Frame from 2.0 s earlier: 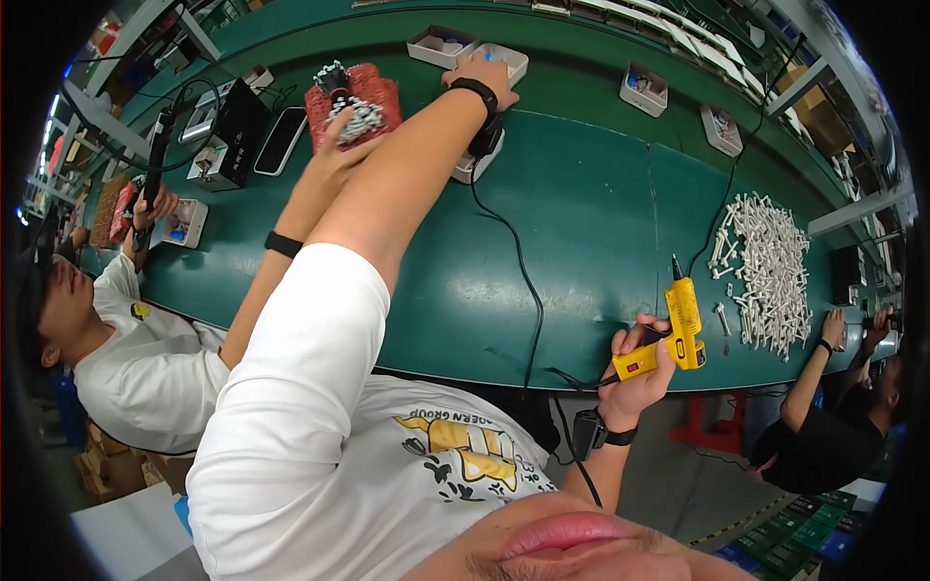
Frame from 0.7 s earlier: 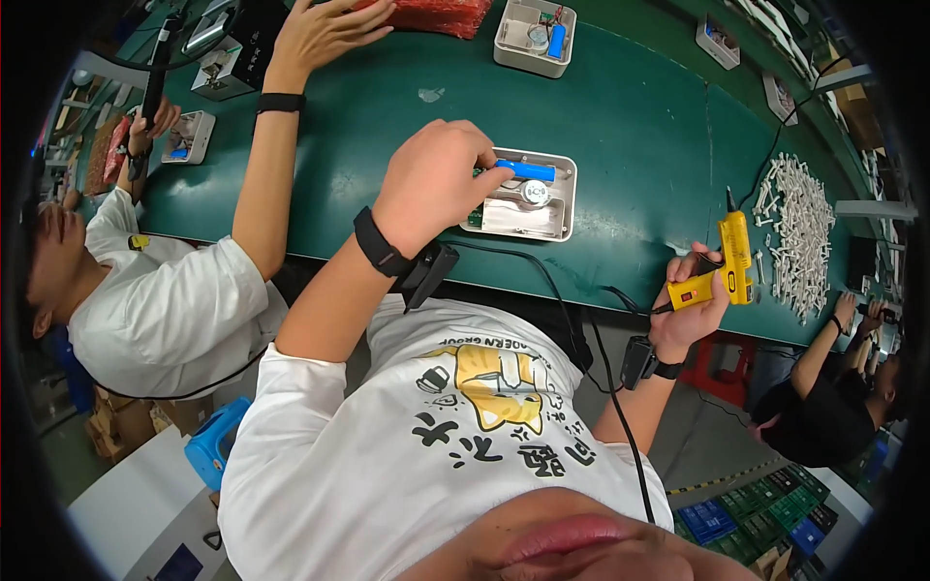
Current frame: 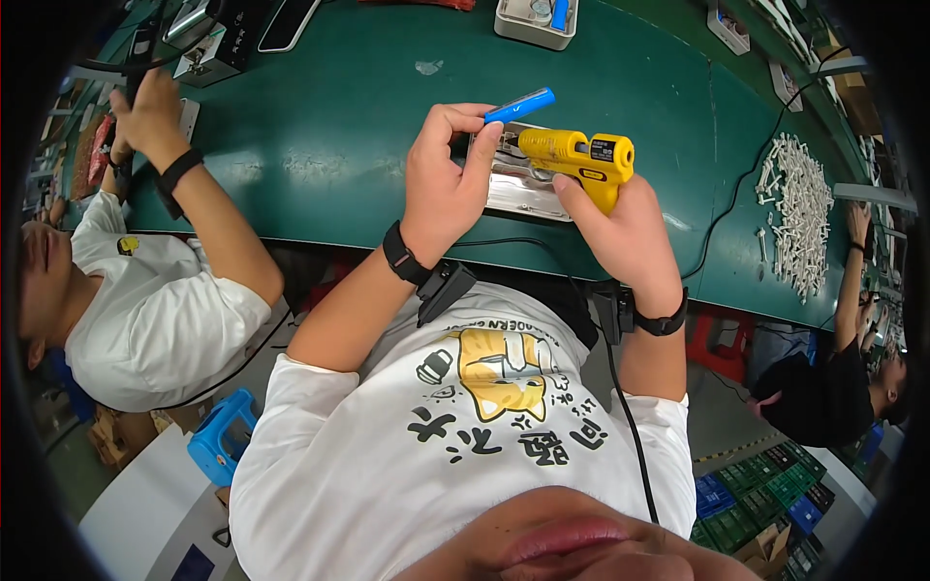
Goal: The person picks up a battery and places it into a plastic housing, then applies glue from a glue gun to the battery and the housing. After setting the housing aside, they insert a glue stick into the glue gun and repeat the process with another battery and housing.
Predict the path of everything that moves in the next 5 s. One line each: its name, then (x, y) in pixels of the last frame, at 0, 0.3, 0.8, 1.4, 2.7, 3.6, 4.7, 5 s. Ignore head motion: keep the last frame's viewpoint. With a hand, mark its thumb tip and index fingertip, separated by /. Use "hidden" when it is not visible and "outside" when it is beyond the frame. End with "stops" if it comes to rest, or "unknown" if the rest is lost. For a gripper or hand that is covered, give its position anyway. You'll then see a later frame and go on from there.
yellow glue gun: (584, 157) (585, 162) (640, 186) (652, 191) (637, 190) (723, 222) (823, 166) (816, 166)
translucent glue stick: hidden hidden hidden hidden hidden hidden (797, 207) (771, 181)
blue battery: (519, 106) (518, 110) (532, 133) (537, 144) stops
left hand: (495, 129)/(480, 126) (497, 132)/(480, 130) (514, 144)/(497, 140) (513, 144)/(501, 140) (505, 139)/(523, 125) unknown
right hand: (559, 184)/(564, 172) (561, 190)/(567, 178) (614, 204)/(618, 200) (629, 211)/(627, 206) (608, 207)/(618, 202) (717, 241)/(695, 223) (769, 160)/(810, 166) (764, 160)/(821, 175)

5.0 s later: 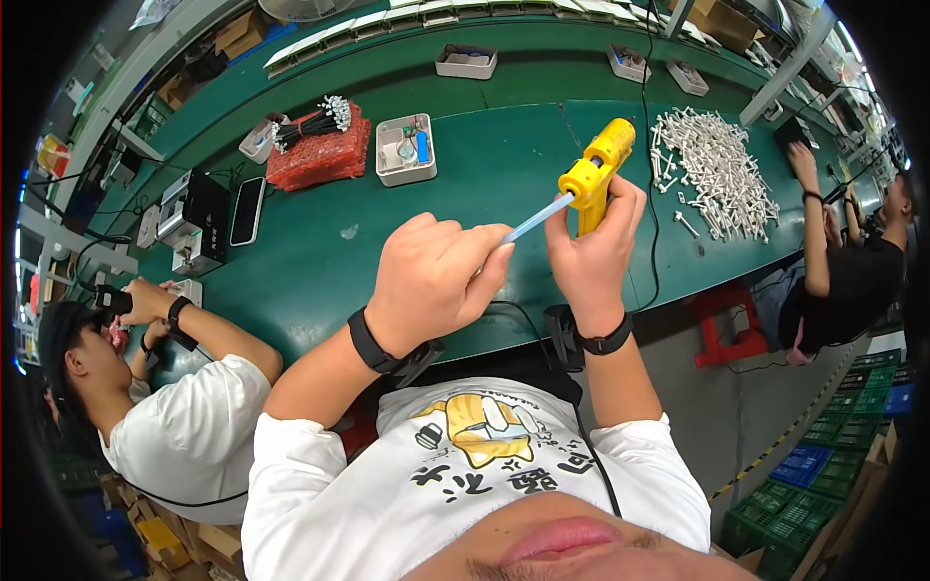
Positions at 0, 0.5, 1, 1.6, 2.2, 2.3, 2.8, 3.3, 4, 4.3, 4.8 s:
yellow glue gun: (597, 168) (609, 160) (621, 164) (621, 176) (619, 189) (609, 189) (517, 259) (508, 271) (477, 290) (481, 289) (475, 302)
translucent glue stick: (529, 224) (549, 190) (529, 210) (529, 223) (535, 261) (570, 299) (622, 285) (594, 278) (556, 297) (557, 299) (553, 314)
white plastic housing: (466, 61) (466, 61) (466, 61) (475, 75) (396, 182) (370, 222) (359, 239) stops
left hand: (502, 247)/(504, 239) (541, 196)/(541, 221) (463, 66)/(462, 58) (456, 75)/(462, 70) (382, 227)/(372, 217) (363, 265)/(355, 257) (422, 306)/(407, 276) (426, 319)/(415, 282) (421, 328)/(417, 298) (418, 328)/(414, 299) (415, 329)/(409, 300)
right hand: (557, 200)/(603, 172) (576, 181)/(619, 159) (596, 185)/(628, 160) (598, 196)/(626, 175) (593, 206)/(614, 196) (585, 203)/(595, 195) (504, 275)/(504, 272) (492, 292)/(498, 285) (460, 316)/(467, 305) (466, 316)/(468, 304) (465, 323)/(465, 306)

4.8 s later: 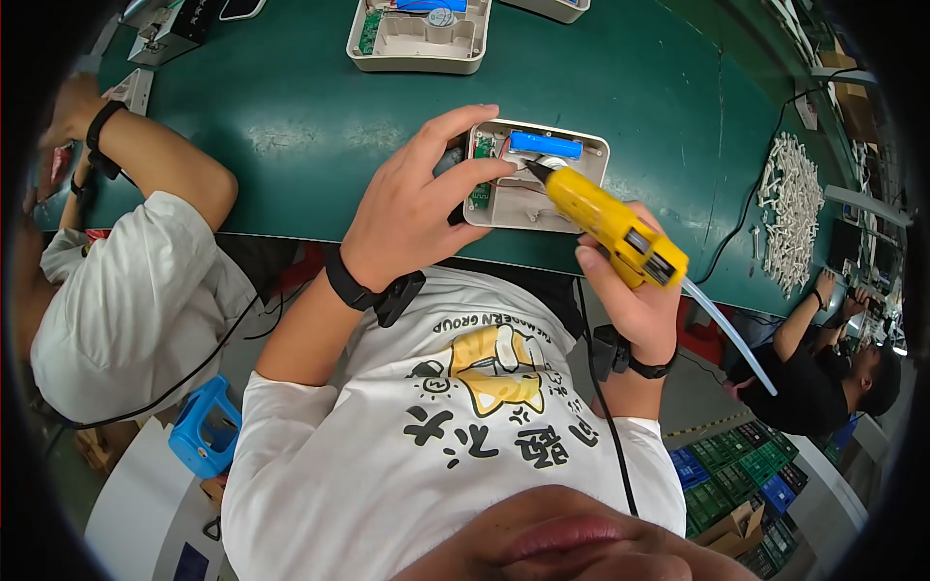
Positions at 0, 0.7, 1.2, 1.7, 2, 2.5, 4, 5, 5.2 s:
yellow glue gun: (616, 228) (740, 250) (765, 269) (773, 283) (767, 265) (715, 268) (700, 231) (664, 212) (659, 213)
translucent glue stick: (734, 333) (781, 306) (786, 341) (792, 345) (787, 325) (765, 306) (778, 313) (784, 295) (779, 296)
white plastic housing: (535, 177) (821, 41) hidden hidden hidden hidden hidden hidden hidden
blue battery: (545, 144) outside outside outside hidden hidden hidden hidden hidden
white plastic housing: hidden hidden hidden outside outside (554, 114) (541, 217) stops
blue battery: hidden hidden hidden hidden hidden (553, 148) (542, 145) (532, 142) (541, 161)
left hand: (484, 213)/(508, 169) (709, 23)/outside outside outside unknown
right hand: (584, 250)/(596, 224) (706, 254)/(715, 234) (745, 272)/(740, 250) (757, 291)/(750, 263) (750, 279)/(744, 253) (681, 283)/(698, 243) (650, 254)/(664, 235) (623, 239)/(634, 220) (620, 230)/(631, 212)

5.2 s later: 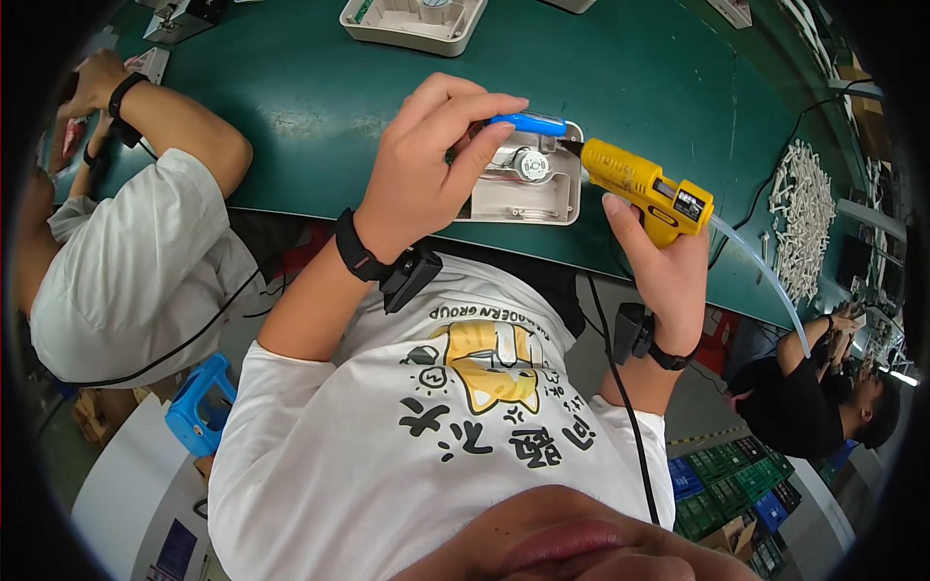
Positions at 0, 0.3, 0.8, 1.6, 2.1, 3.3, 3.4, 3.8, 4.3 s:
yellow glue gun: (648, 189) (649, 192) (649, 189) (644, 197) (618, 183) (747, 239) (746, 237) (745, 239) hidden
translucent glue stick: (772, 276) (774, 281) (768, 272) (765, 269) (763, 263) (754, 333) (757, 329) (756, 338) hidden
white plastic housing: (520, 174) (520, 174) (520, 174) (522, 172) (526, 170) (695, 104) (712, 68) outside (784, 9)
blue battery: (529, 125) (535, 135) (533, 141) (535, 142) (522, 136) (675, 77) (692, 42) outside outside
left hand: (506, 133)/(514, 110) (514, 145)/(513, 120) (506, 134)/(501, 117) (510, 137)/(513, 124) (491, 139)/(514, 118) (620, 71)/(631, 64) (655, 33)/(659, 25) outside (672, 43)/(680, 38)
right hand: (608, 203)/(620, 188) (608, 207)/(621, 193) (610, 209)/(623, 200) (604, 215)/(625, 208) (578, 212)/(599, 196) (721, 237)/(724, 230) stops

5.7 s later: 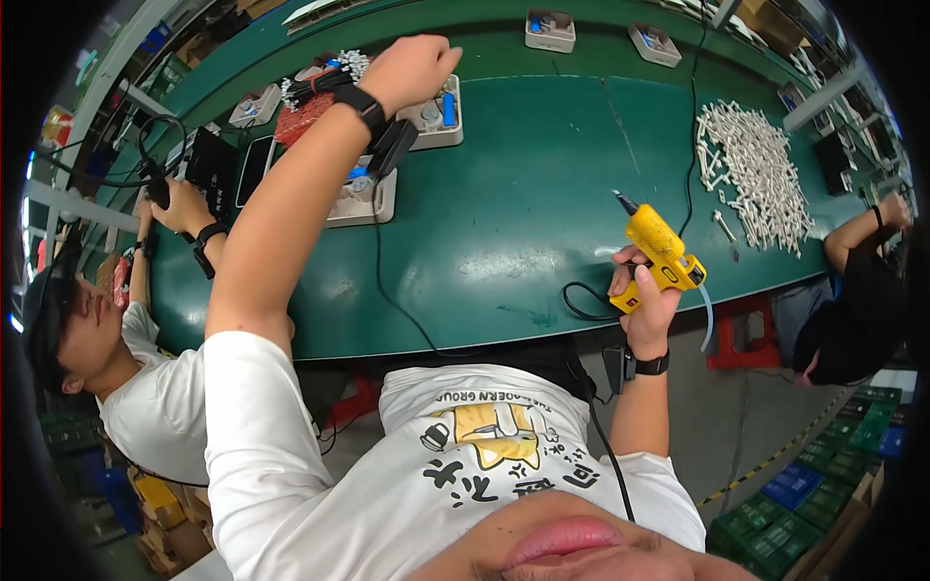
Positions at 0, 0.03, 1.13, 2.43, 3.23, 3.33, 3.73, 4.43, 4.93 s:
yellow glue gun: (660, 253) (657, 253) (644, 260) (573, 237) (492, 218) (490, 217) (521, 216) (550, 224) (547, 212)
translucent glue stick: (709, 317) (708, 313) (695, 327) (679, 265) (626, 195) (628, 200) (640, 196) (676, 223) (669, 210)
white plastic housing: (433, 116) (434, 114) (452, 218) (467, 255) (444, 250) stops
blue battery: (448, 109) (447, 109) (465, 203) (470, 230) (438, 202) (438, 201) (436, 203) (445, 223) (454, 227)
left hand: (456, 58)/(447, 64) (454, 70)/(446, 73) (464, 258)/(469, 234) (444, 238)/(432, 236) (416, 218)/(406, 218) (416, 218)/(407, 216) (419, 220)/(408, 220) (439, 234)/(425, 237) (439, 226)/(432, 223)
right hand: (641, 272)/(641, 257) (634, 270)/(637, 255) (615, 275)/(622, 256) (553, 265)/(552, 235) (474, 247)/(482, 231) (473, 248)/(481, 231) (502, 249)/(507, 232) (527, 246)/(534, 227) (522, 236)/(532, 220)

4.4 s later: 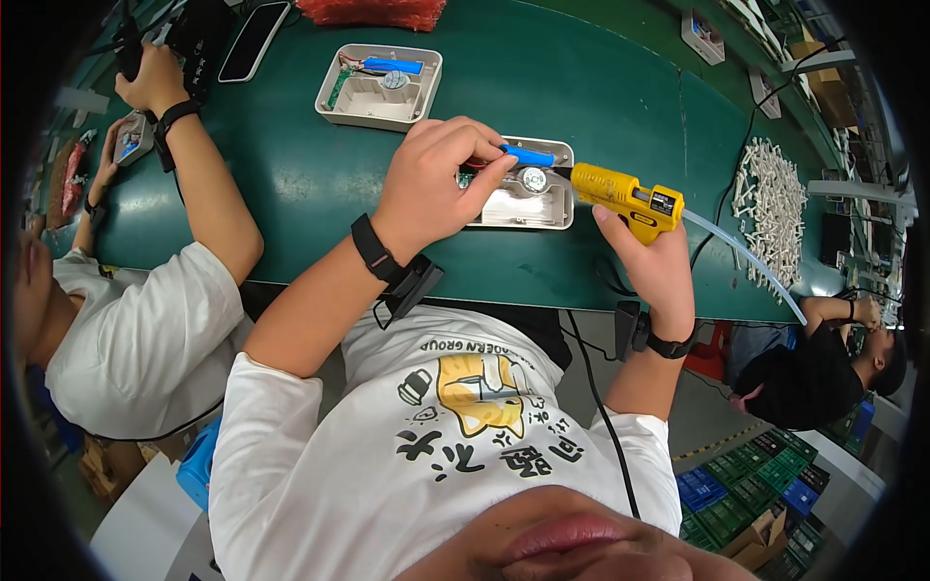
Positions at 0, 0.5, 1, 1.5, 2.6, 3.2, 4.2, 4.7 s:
yellow glue gun: (629, 198) (629, 184) (630, 201) (593, 185) (728, 267) (721, 266) (722, 268) (725, 282)
translucent glue stick: (753, 259) (749, 242) (748, 256) (737, 239) (737, 349) (744, 347) (749, 344) (739, 367)
white plastic housing: (520, 184) (520, 184) (523, 183) (514, 183) (633, 142) outside stops
blue battery: (527, 155) (530, 163) (531, 153) (504, 149) (634, 111) outside stops
white plastic housing: hidden hidden hidden hidden outside outside outside (625, 46)
left hand: (507, 163)/(490, 161) (502, 152)/(493, 146) (507, 152)/(516, 138) (483, 160)/(516, 136) (573, 93)/(579, 86) outside outside (572, 4)/outside
right hand: (601, 213)/(605, 191) (598, 199)/(604, 182) (598, 217)/(608, 201) (562, 213)/(576, 197) (708, 274)/(702, 260) (701, 275)/(698, 259) (708, 281)/(701, 265) (709, 291)/(702, 275)

